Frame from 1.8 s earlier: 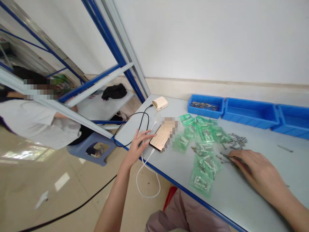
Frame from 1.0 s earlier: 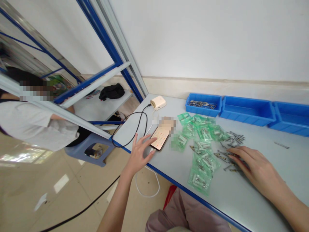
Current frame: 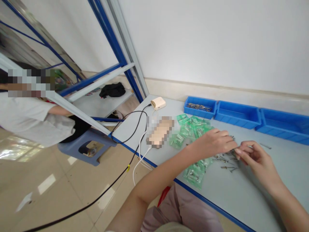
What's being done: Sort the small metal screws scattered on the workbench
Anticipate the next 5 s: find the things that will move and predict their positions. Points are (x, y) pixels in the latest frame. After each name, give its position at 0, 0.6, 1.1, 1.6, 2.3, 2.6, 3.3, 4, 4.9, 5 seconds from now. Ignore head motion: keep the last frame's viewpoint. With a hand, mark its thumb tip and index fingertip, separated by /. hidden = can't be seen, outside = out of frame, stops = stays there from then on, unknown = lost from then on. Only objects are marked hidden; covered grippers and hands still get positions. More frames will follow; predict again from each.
small metal screw: (236, 148) (232, 148) (229, 147) (230, 146) (228, 145) (227, 144) (219, 98) hidden hidden hidden
left hand: (234, 146)/(230, 147) (229, 148)/(224, 144) (229, 148)/(224, 144) (229, 146)/(225, 144) (229, 147)/(222, 145) (226, 145)/(218, 145) (209, 125)/(203, 134) (221, 142)/(220, 139) stops
right hand: (236, 149)/(240, 150) (237, 149)/(234, 150) (237, 151)/(232, 148) (235, 151)/(233, 148) (233, 151)/(229, 147) (231, 150)/(227, 149) (223, 98)/(216, 97) (226, 141)/(223, 141) (230, 142)/(226, 141) (231, 141)/(226, 141)

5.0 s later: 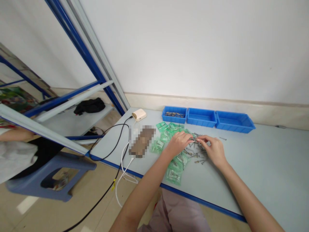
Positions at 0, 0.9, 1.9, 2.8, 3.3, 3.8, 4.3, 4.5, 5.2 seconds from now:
small metal screw: (195, 139) (194, 139) (194, 140) (195, 139) (195, 141) (193, 140) (178, 115) hidden hidden
left hand: (193, 141)/(191, 140) (193, 141)/(191, 140) (193, 141)/(190, 142) (193, 142)/(190, 141) (194, 144)/(191, 142) (192, 141)/(189, 143) (172, 124)/(176, 131) (175, 126)/(177, 134) (184, 132)/(181, 137)
right hand: (198, 139)/(196, 140) (197, 139)/(195, 140) (195, 141)/(193, 140) (197, 141)/(194, 140) (196, 141)/(194, 142) (195, 142)/(193, 139) (180, 115)/(181, 120) (181, 100)/(183, 98) (193, 150)/(192, 150)

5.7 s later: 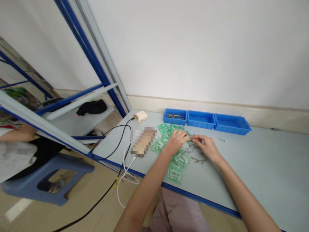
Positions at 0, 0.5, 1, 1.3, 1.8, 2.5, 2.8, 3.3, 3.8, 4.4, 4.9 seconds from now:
left hand: (187, 140)/(187, 139) (191, 140)/(189, 137) (190, 140)/(188, 140) (192, 141)/(189, 140) (191, 140)/(188, 141) (192, 141)/(189, 139) stops

